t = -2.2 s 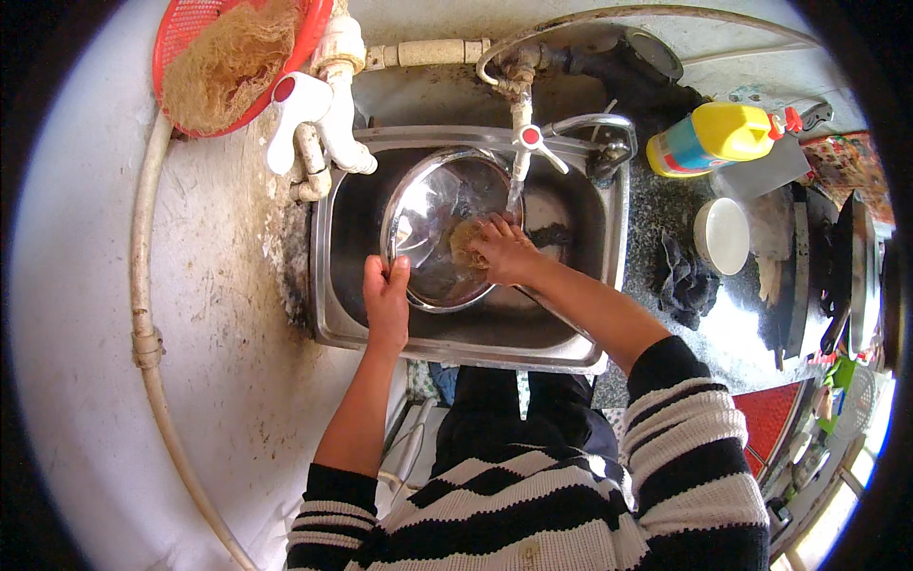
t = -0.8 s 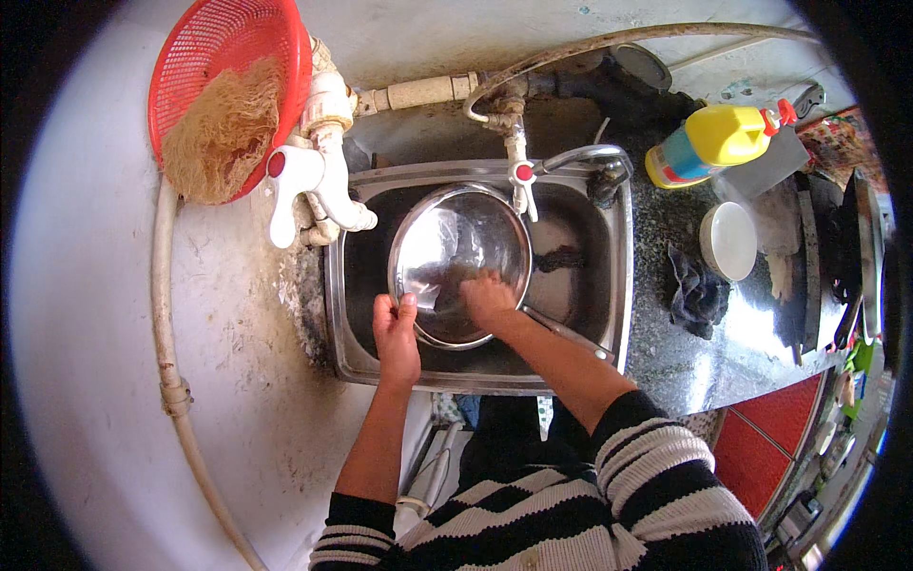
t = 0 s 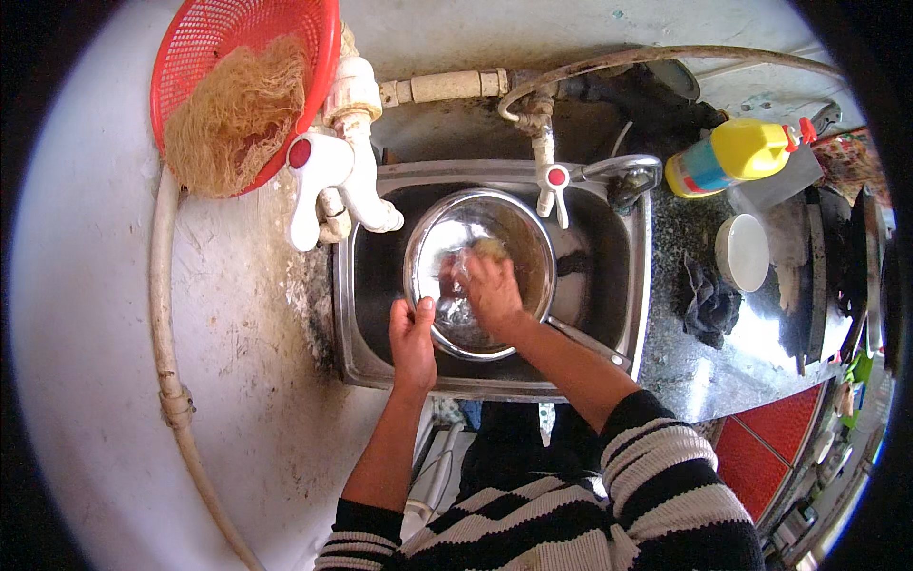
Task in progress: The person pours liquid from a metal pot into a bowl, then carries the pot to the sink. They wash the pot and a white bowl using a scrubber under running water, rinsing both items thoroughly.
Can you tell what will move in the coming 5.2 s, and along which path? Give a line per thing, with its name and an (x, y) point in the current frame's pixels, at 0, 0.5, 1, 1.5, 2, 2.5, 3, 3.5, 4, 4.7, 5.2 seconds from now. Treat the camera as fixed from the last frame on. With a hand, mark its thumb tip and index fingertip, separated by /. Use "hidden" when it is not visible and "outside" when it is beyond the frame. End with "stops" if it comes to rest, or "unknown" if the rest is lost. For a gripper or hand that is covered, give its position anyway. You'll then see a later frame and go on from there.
stainless steel pot: (478, 273) (478, 278) (462, 277) (439, 283) (417, 279) (505, 290) (513, 295) (494, 307) (458, 274) (456, 261) (470, 303)
small tan loofah scrubber: (489, 254) (469, 219) (436, 325) (544, 267) (588, 306) stops
left hand: (429, 297)/(427, 312) (425, 299)/(431, 315) (412, 301)/(416, 315) (443, 325)/(422, 340) (430, 335)/(413, 347) (409, 309)/(421, 309) (419, 294)/(426, 308) (419, 304)/(420, 321) (391, 306)/(398, 321) (431, 356)/(413, 341) (429, 348)/(412, 344)
right hand: (477, 295)/(465, 274) (484, 213)/(474, 212) (447, 326)/(437, 313) (542, 276)/(537, 254) (549, 203)/(569, 198) (579, 192)/(598, 194) (585, 196)/(602, 201) (487, 317)/(478, 286) (425, 366)/(419, 350) (481, 362)/(479, 353) (513, 316)/(490, 301)

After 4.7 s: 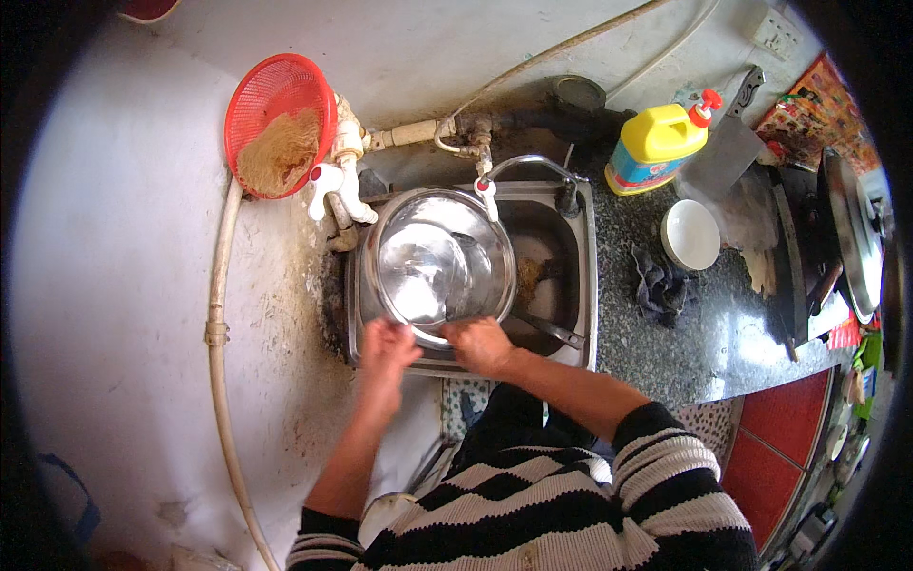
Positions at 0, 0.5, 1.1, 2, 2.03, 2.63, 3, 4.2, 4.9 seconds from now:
stainless steel pot: (438, 266) (427, 275) (430, 283) (429, 291) (428, 291) (428, 280) (425, 273) (428, 278) (480, 288)
left hand: (405, 322)/(395, 315) (398, 308)/(386, 304) (400, 284)/(386, 285) (397, 287)/(387, 288) (397, 288)/(387, 289) (357, 258)/(359, 251) (433, 324)/(416, 325) (414, 290)/(397, 294) (407, 272)/(409, 277)
right hand: (460, 350)/(458, 341) (487, 311)/(468, 299) (478, 332)/(463, 313) (475, 306)/(470, 295) (478, 293)/(470, 281) (484, 297)/(493, 277) (466, 318)/(467, 320) (496, 205)/(516, 195) (519, 192)/(532, 189)

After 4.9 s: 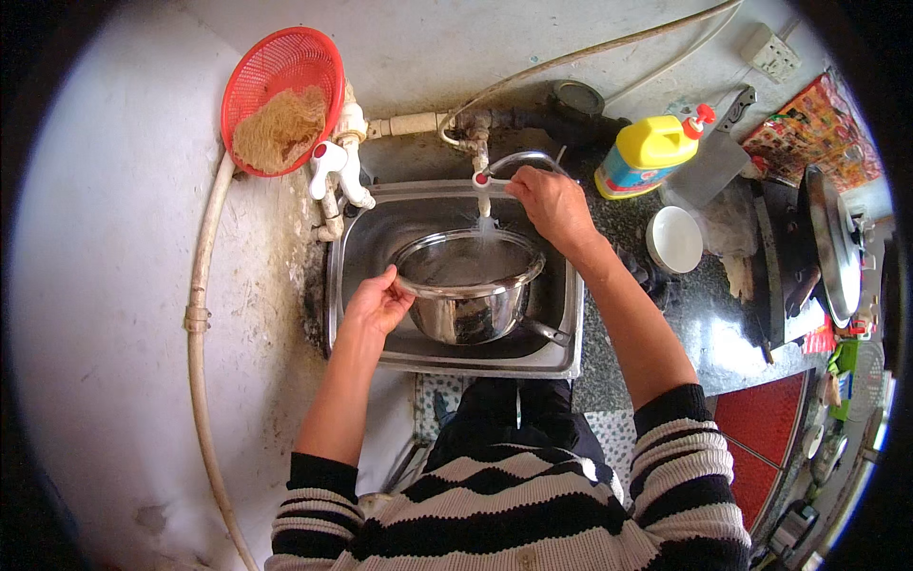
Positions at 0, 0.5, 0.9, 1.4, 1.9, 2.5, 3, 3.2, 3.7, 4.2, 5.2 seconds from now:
stainless steel pot: (468, 284) (439, 290) (432, 335) (457, 344) (454, 329) (470, 345) (451, 319) (425, 297) (426, 284) (420, 318) (400, 314)
left hand: (395, 265)/(397, 270) (371, 292)/(370, 298) (344, 314)/(348, 322) (355, 317)/(362, 328) (352, 318)/(357, 328) (355, 325)/(362, 335) (372, 318)/(371, 331) (367, 320)/(368, 328) (346, 322)/(338, 308) (377, 349)/(367, 354) (331, 350)/(338, 326)
right hand: (514, 189)/(527, 187) (461, 303)/(466, 291) (428, 282)/(387, 279) (454, 290)/(425, 273) (465, 280)/(441, 258) (454, 294)/(419, 270) (429, 361)/(433, 352) (417, 378)/(405, 351) (495, 335)/(487, 330) (494, 329)/(473, 325) (602, 323)/(592, 312)

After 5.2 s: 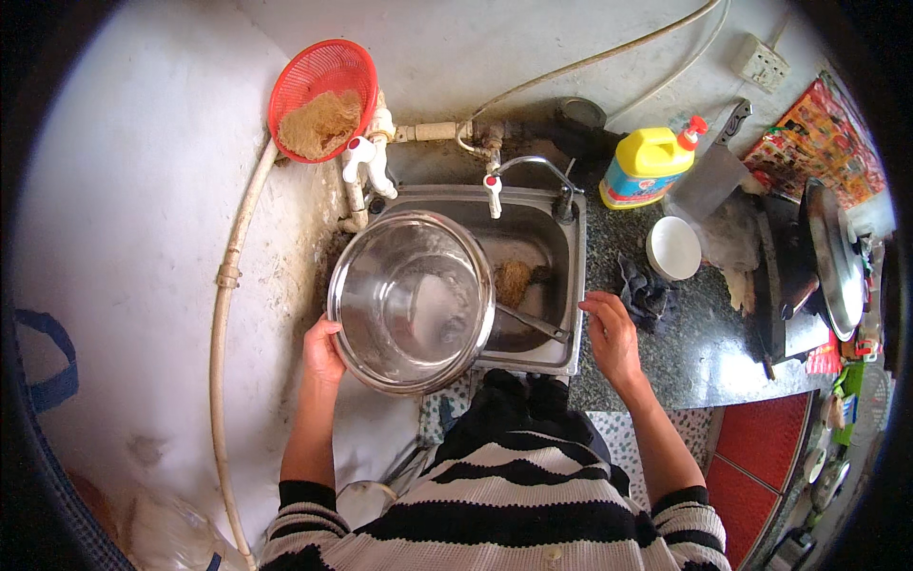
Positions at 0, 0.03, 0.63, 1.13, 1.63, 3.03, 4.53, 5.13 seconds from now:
stainless steel pot: (411, 301) (410, 297) (434, 279) (442, 293) (443, 301) (456, 299) (415, 256) (455, 264)
left hand: (345, 327)/(354, 307) (343, 325)/(352, 305) (387, 302)/(396, 295) (391, 246)/(390, 229) (406, 240)/(387, 244) (373, 304)/(371, 291) (434, 310)/(420, 299) (400, 256)/(396, 256)
right hand: (596, 318)/(587, 307) (595, 318)/(586, 307) (463, 290)/(478, 300) (517, 276)/(517, 283) (522, 288)/(526, 298) (548, 305)/(529, 296) (432, 284)/(432, 285) (500, 202)/(515, 205)

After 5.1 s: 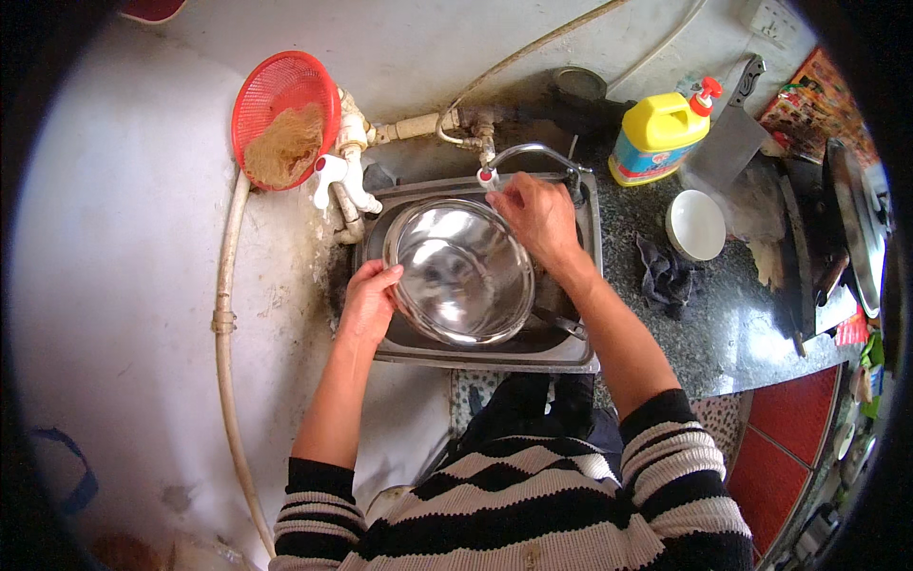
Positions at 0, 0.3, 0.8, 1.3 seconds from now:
stainless steel pot: (458, 271) (485, 267) (481, 271) (431, 280)
left hand: (398, 271)/(394, 271) (410, 277)/(415, 270) (413, 294)/(422, 286) (373, 297)/(361, 305)
right hand: (497, 199)/(515, 199) (512, 178)/(532, 180) (505, 207)/(519, 207) (504, 287)/(508, 266)

